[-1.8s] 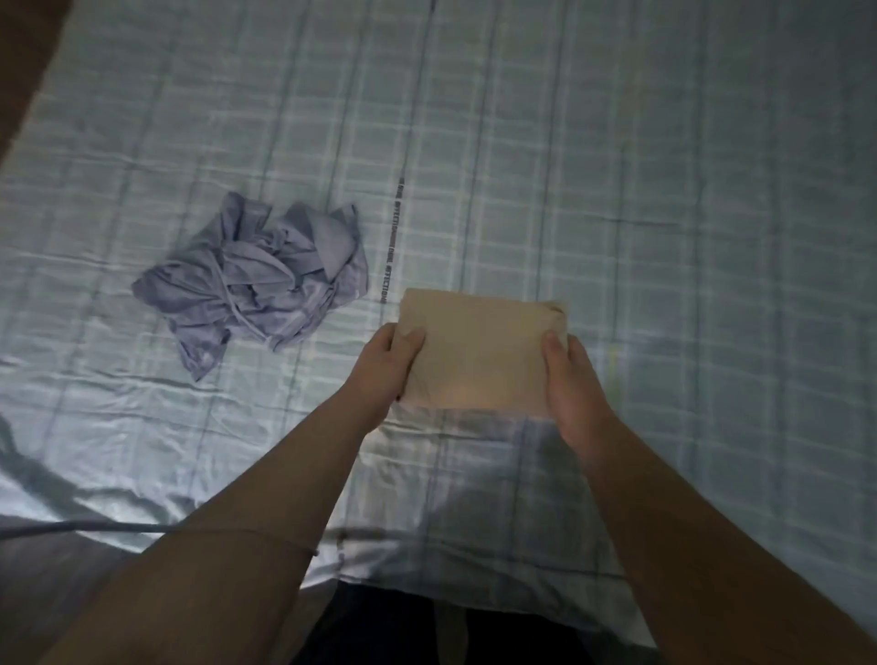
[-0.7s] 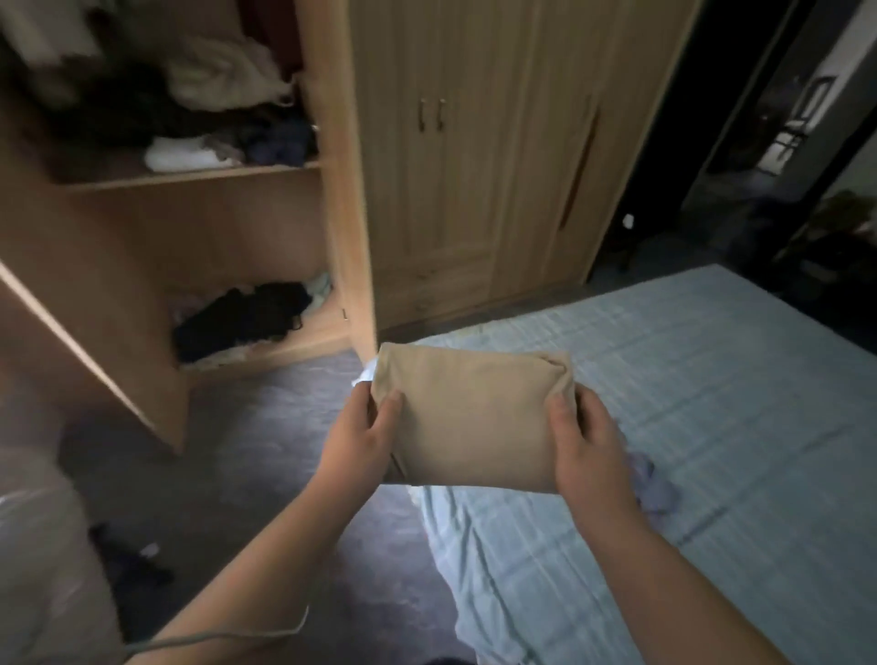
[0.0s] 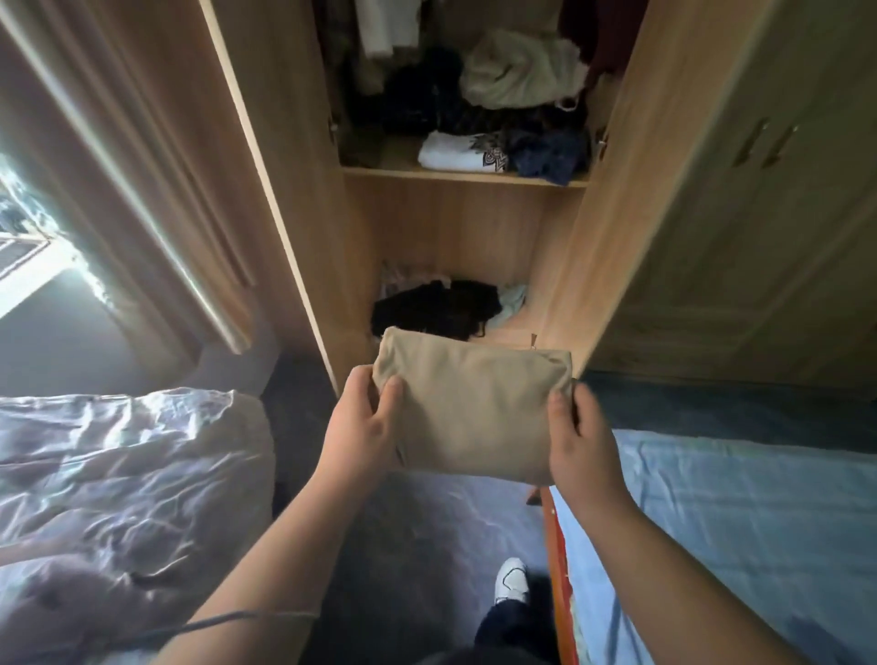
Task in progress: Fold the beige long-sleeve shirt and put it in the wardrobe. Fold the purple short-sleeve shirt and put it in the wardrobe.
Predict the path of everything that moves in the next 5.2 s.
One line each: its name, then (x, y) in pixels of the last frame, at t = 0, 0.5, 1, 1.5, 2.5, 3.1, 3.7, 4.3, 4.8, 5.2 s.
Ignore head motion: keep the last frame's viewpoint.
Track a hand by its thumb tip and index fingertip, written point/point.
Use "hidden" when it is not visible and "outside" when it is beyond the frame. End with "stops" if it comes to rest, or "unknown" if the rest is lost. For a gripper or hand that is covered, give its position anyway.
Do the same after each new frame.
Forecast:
folded beige shirt: (474, 406) (522, 231) (467, 162) (467, 130) (470, 125) (471, 143) (471, 143) (471, 143) hidden hidden
left hand: (397, 377)/(394, 387) (460, 216)/(463, 226) (424, 145)/(425, 153) (434, 112)/(434, 118) (446, 114)/(437, 114) (466, 137)/(462, 140) (475, 134)/(479, 129) (556, 230)/(577, 225) (723, 474)/(758, 475) outside
right hand: (554, 390)/(544, 396) (580, 208)/(571, 229) (510, 148)/(506, 160) (505, 120)/(501, 127) (495, 109)/(498, 99) (472, 138)/(475, 142) (498, 141)/(511, 135) (573, 265)/(605, 264) (735, 529)/(793, 561) outside

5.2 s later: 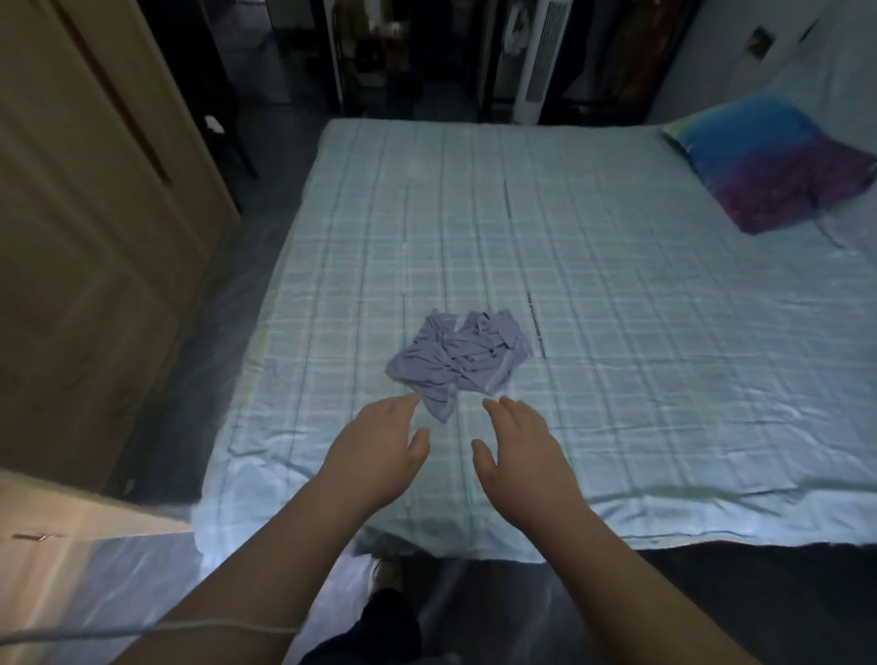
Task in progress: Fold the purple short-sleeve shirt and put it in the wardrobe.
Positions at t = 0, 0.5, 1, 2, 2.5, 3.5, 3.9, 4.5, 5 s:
purple short-sleeve polo shirt: (459, 357) (459, 357) (464, 351) (471, 342) (519, 280) (723, 273) (672, 301) (675, 272) (670, 319)
left hand: (428, 426)/(416, 391) (437, 343)/(434, 345) (449, 342)/(447, 339) (464, 326)/(465, 321) (525, 225)/(528, 222) (856, 2)/(867, 23) (834, 66)/(801, 98) (702, 56)/(677, 84) (655, 195)/(666, 147)
right hand: (477, 441)/(492, 403) (483, 363)/(489, 347) (502, 343)/(498, 341) (512, 304)/(506, 301) (570, 201)/(557, 196) (795, 253)/(781, 211) (707, 280)/(691, 279) (785, 222)/(745, 179) (757, 227)/(748, 193)

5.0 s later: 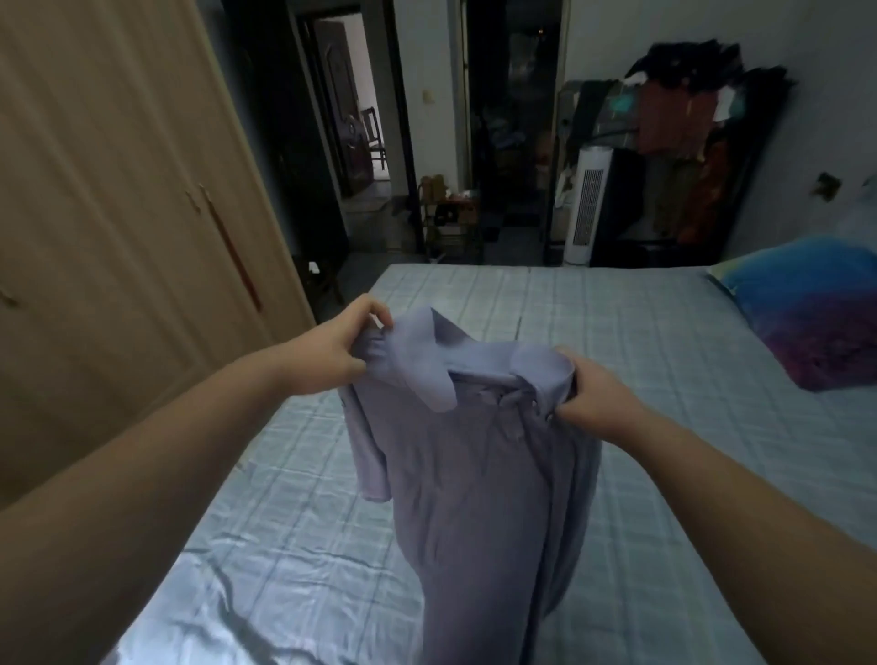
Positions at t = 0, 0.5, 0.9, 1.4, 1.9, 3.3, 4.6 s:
purple short-sleeve polo shirt: (477, 487) (394, 529) outside outside outside (564, 536) (564, 543)
left hand: (366, 373)/(390, 333) (294, 345)/(324, 330) (262, 361)/(276, 364) (263, 452)/(248, 443) (282, 422)/(292, 431) (496, 439)/(498, 440) (541, 479)/(535, 460)
right hand: (539, 402)/(533, 368) (549, 380)/(539, 361) (628, 447)/(637, 460) (680, 479)/(676, 484) (726, 512)/(713, 526) (625, 446)/(627, 455) (577, 482)/(584, 463)

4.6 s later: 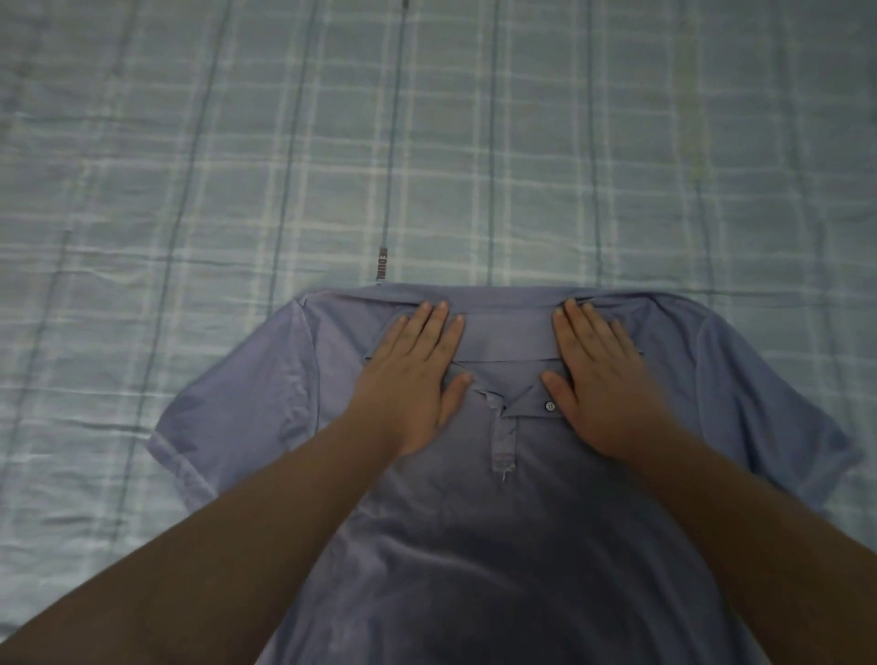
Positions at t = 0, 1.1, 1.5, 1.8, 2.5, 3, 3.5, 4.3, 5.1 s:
purple short-sleeve polo shirt: (510, 535) (446, 568) (424, 574) (409, 596) (496, 583) (497, 591) (509, 577) (583, 604) (577, 609)
left hand: (464, 372)/(453, 317) (169, 422)/(166, 431) (142, 399)/(137, 397) (199, 399)/(187, 401) (343, 537)/(343, 469) (371, 571)/(361, 495) (648, 558)/(651, 519) (821, 555)/(801, 541) (720, 538)/(725, 547)
right hand: (547, 368)/(564, 314) (284, 435)/(304, 380) (267, 442)/(293, 381) (301, 455)/(322, 394) (389, 473)/(399, 417) (421, 486)/(436, 422) (777, 481)/(759, 447) outside (767, 367)/(782, 378)

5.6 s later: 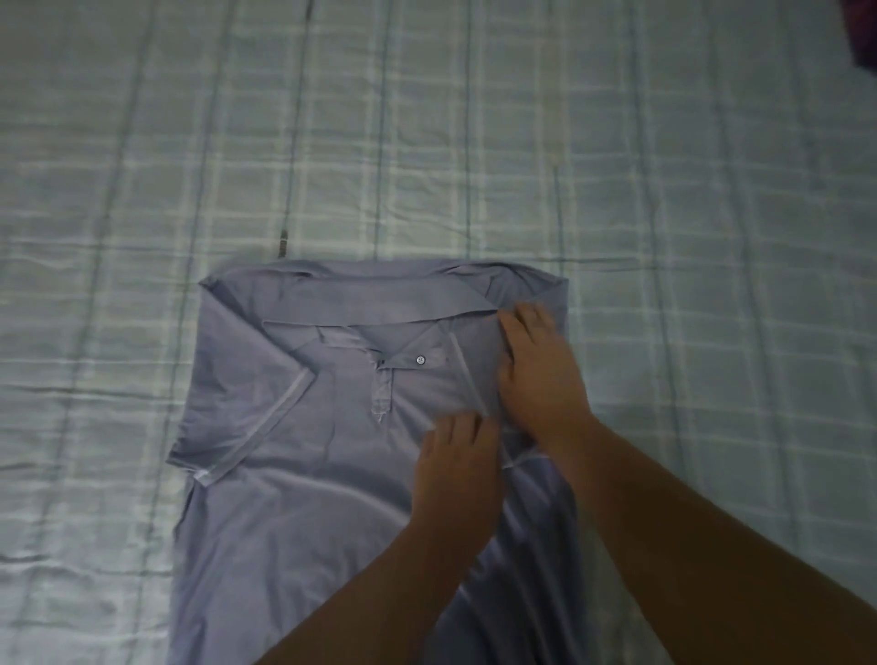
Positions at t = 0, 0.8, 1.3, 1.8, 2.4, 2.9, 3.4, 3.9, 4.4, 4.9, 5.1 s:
purple short-sleeve polo shirt: (381, 494) (369, 505) (376, 520) (365, 566) (343, 622) outside (246, 626) (330, 459) (368, 396) stops
left hand: (494, 469)/(492, 440) (387, 571)/(400, 517) outside outside outside outside outside (96, 361)/(112, 368) (186, 288)/(202, 284) (303, 329)/(314, 295) (354, 331)/(352, 287)
right hand: (513, 355)/(510, 321) (508, 498)/(522, 448) outside outside outside outside outside (603, 368)/(595, 359) (569, 281)/(565, 277) (451, 319)/(455, 287) (397, 331)/(407, 292)

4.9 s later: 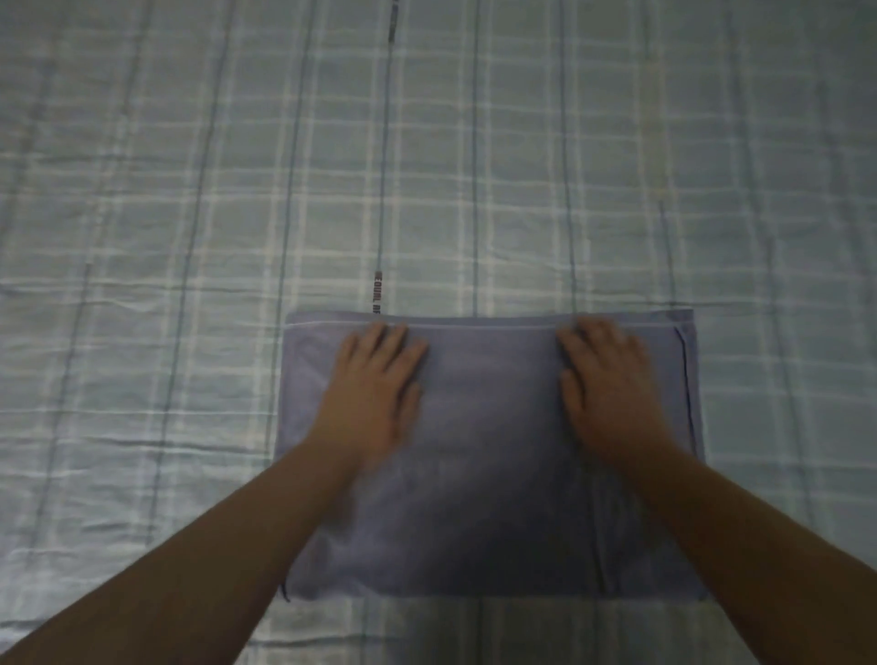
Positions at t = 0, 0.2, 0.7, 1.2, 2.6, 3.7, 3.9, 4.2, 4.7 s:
purple short-sleeve polo shirt: (491, 455) (491, 455) (491, 455) (491, 455) (497, 449) (405, 454) (383, 455) (383, 451) (374, 446)
left hand: (414, 384)/(418, 344) (464, 384)/(455, 333) (463, 388)/(451, 333) (364, 525)/(356, 468) (691, 368)/(640, 336) (367, 322)/(362, 334) (311, 333)/(313, 329) (298, 340)/(297, 332) (260, 412)/(275, 387)
right hand: (568, 373)/(567, 335) (506, 382)/(511, 337) (503, 386)/(512, 335) (559, 511)/(574, 454) (672, 543)/(703, 550) (355, 578)/(366, 530) (296, 586)/(301, 523) (281, 585)/(285, 523) (316, 588)/(321, 537)

